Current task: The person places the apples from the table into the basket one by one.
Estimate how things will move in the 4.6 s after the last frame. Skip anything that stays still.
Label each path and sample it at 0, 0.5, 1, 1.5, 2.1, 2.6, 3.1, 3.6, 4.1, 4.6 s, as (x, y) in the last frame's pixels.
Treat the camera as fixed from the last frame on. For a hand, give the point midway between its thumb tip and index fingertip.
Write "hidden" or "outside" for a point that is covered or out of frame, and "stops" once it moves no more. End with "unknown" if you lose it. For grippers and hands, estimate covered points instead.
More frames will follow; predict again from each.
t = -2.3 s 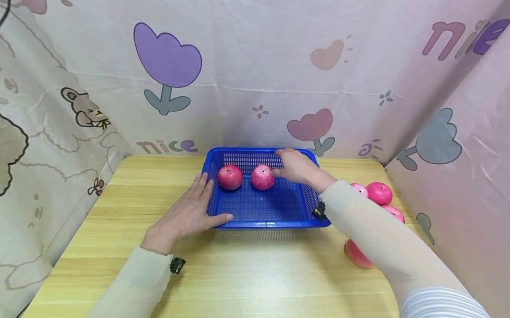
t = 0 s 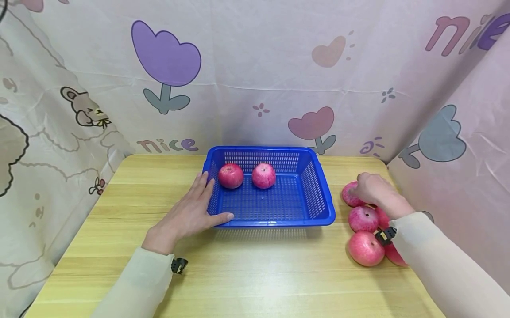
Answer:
streaked pink apple: (354, 194) (351, 193) (347, 193) (345, 191) (345, 191) (345, 190) (348, 182) (344, 169) (334, 159) (315, 156)
right hand: (353, 191) (349, 188) (343, 185) (342, 183) (338, 185) (339, 183) (343, 175) (340, 162) (329, 153) (309, 149)

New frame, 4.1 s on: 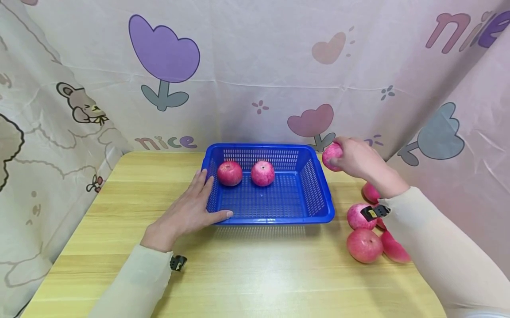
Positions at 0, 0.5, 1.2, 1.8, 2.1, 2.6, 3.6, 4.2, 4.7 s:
streaked pink apple: (334, 156) (315, 153) (296, 163) (292, 171) stops
right hand: (328, 150) (309, 147) (287, 159) (282, 168) (281, 170) stops

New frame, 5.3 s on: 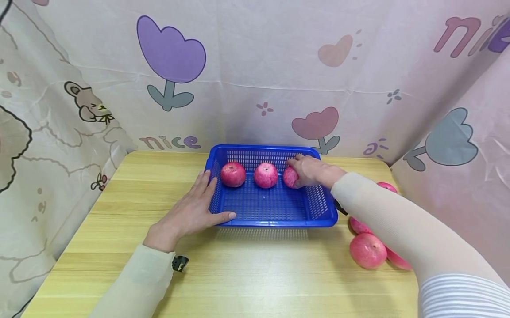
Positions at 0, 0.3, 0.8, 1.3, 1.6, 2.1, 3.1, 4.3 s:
mottled pink apple: (359, 225) (359, 225) (359, 225) (359, 225) (359, 225) (359, 225) (365, 222) (356, 212)
right hand: (286, 173) (287, 169) (295, 159) (314, 160) (327, 165) (356, 186) (362, 223) (350, 202)

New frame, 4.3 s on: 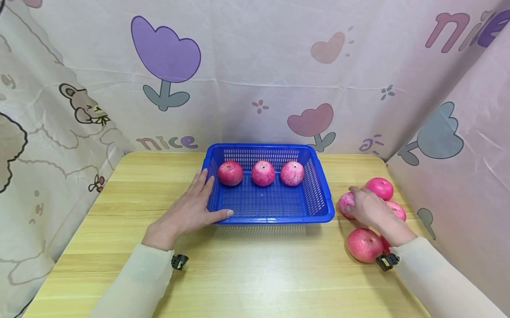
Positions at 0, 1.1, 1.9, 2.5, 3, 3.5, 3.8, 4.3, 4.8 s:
mottled pink apple: (351, 206) (349, 205) (353, 200) (354, 176) (323, 160) (283, 162) (267, 167) (250, 177) (246, 183)
right hand: (346, 198) (345, 197) (348, 193) (350, 169) (318, 155) (277, 158) (259, 163) (241, 174) (235, 181)

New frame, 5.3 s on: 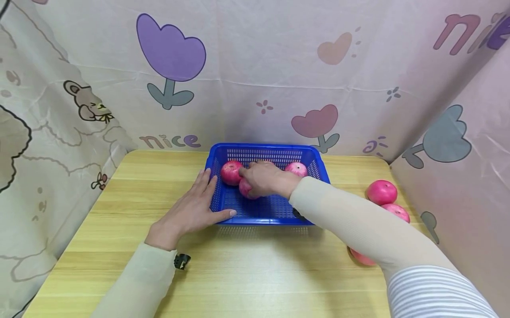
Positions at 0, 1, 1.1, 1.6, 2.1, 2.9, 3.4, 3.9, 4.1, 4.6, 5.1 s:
right hand: (238, 185) (238, 187) (238, 187) (238, 187) (240, 187) (241, 188) (241, 188) (242, 186) (242, 179) (254, 172) (276, 168)

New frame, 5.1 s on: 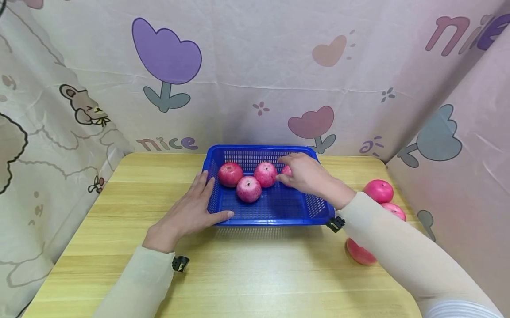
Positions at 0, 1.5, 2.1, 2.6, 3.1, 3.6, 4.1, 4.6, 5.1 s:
bright pink-red apple: (379, 193) (379, 193) (379, 193) (375, 192) (375, 192) (371, 190) (367, 188) (364, 183) (355, 172)
right hand: (273, 169) (360, 166) (368, 176) (373, 184) (372, 186) (368, 187) (362, 183) (359, 178) (350, 165)

